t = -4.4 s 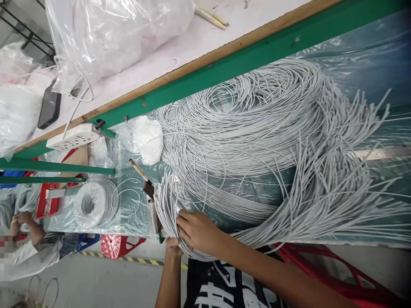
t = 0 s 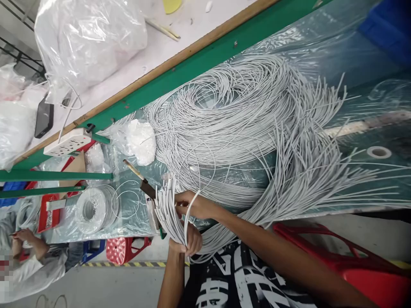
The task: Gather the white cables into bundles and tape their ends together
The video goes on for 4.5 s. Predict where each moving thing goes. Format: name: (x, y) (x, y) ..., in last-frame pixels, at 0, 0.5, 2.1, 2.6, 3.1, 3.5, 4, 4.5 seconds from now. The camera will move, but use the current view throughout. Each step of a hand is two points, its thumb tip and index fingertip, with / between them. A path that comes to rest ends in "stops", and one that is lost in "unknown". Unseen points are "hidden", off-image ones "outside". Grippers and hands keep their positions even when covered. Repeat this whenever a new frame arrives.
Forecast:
bundle of white cables: (172, 221) (173, 216) (192, 196) (213, 211) (255, 240) (279, 218) (294, 222) (309, 227)
roll of clear tape: (379, 153) (379, 153) (379, 153) (361, 168) (337, 188) (311, 210) (315, 212) (325, 223)
left hand: (185, 255)/(187, 245) (180, 245)/(185, 238) unknown
right hand: (168, 214)/(170, 216) (174, 212)/(167, 215) (232, 262)/(232, 249) (397, 129)/(403, 135) unknown

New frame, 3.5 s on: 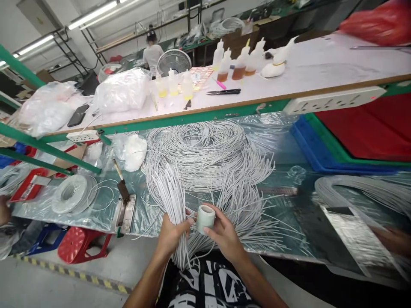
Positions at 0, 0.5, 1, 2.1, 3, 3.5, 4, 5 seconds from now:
bundle of white cables: (175, 205) (181, 210) (187, 214) (180, 216) (185, 222) (190, 223) (191, 223) (188, 221)
roll of clear tape: (205, 218) (205, 219) (208, 226) (213, 230) (216, 248) (218, 247) (217, 241) hidden
right hand: (201, 226)/(199, 205) (197, 230)/(200, 208) (202, 236)/(201, 213) (207, 226)/(206, 219) (223, 251)/(210, 234) (213, 240)/(209, 230) (211, 240)/(208, 227) unknown

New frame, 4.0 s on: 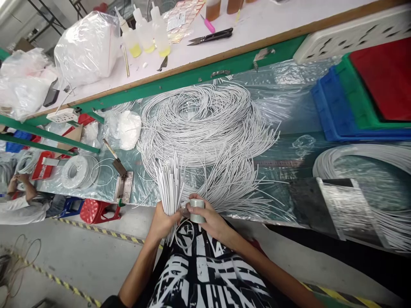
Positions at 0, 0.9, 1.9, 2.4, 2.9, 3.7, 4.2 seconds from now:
bundle of white cables: (170, 197) (168, 195) (168, 196) (167, 196) (169, 196) (179, 197) (169, 197)
roll of clear tape: (197, 210) hidden (191, 203) (194, 206) (202, 217) (197, 199) (189, 203)

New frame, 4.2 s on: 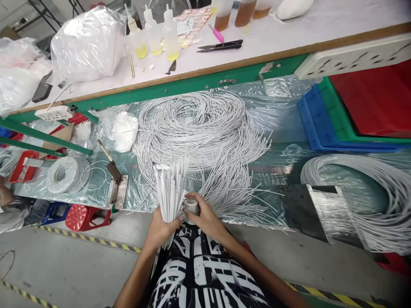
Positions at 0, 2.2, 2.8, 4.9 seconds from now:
bundle of white cables: (171, 204) (148, 199) (147, 194) hidden
roll of clear tape: (191, 210) hidden (163, 218) (132, 231)
left hand: (181, 216)/(174, 216) (150, 212)/(148, 212) (151, 206)/(145, 208) unknown

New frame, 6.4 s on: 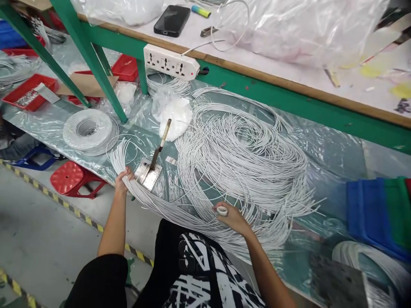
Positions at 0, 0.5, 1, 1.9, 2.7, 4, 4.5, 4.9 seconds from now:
bundle of white cables: (164, 208) (167, 195) (158, 194) (146, 194) (152, 192) hidden (185, 204) (184, 202)
roll of clear tape: (222, 211) (226, 223) (199, 224) (179, 219) (181, 225) (172, 247) (167, 250) (158, 234)
left hand: (126, 161)/(126, 170) (128, 148)/(128, 157) unknown
right hand: (219, 215)/(216, 209) (220, 222)/(219, 216) (193, 221)/(196, 216) (173, 215)/(178, 212) (178, 221)/(182, 218) (172, 242)/(176, 239) (167, 244)/(170, 241) (160, 228)/(164, 227)

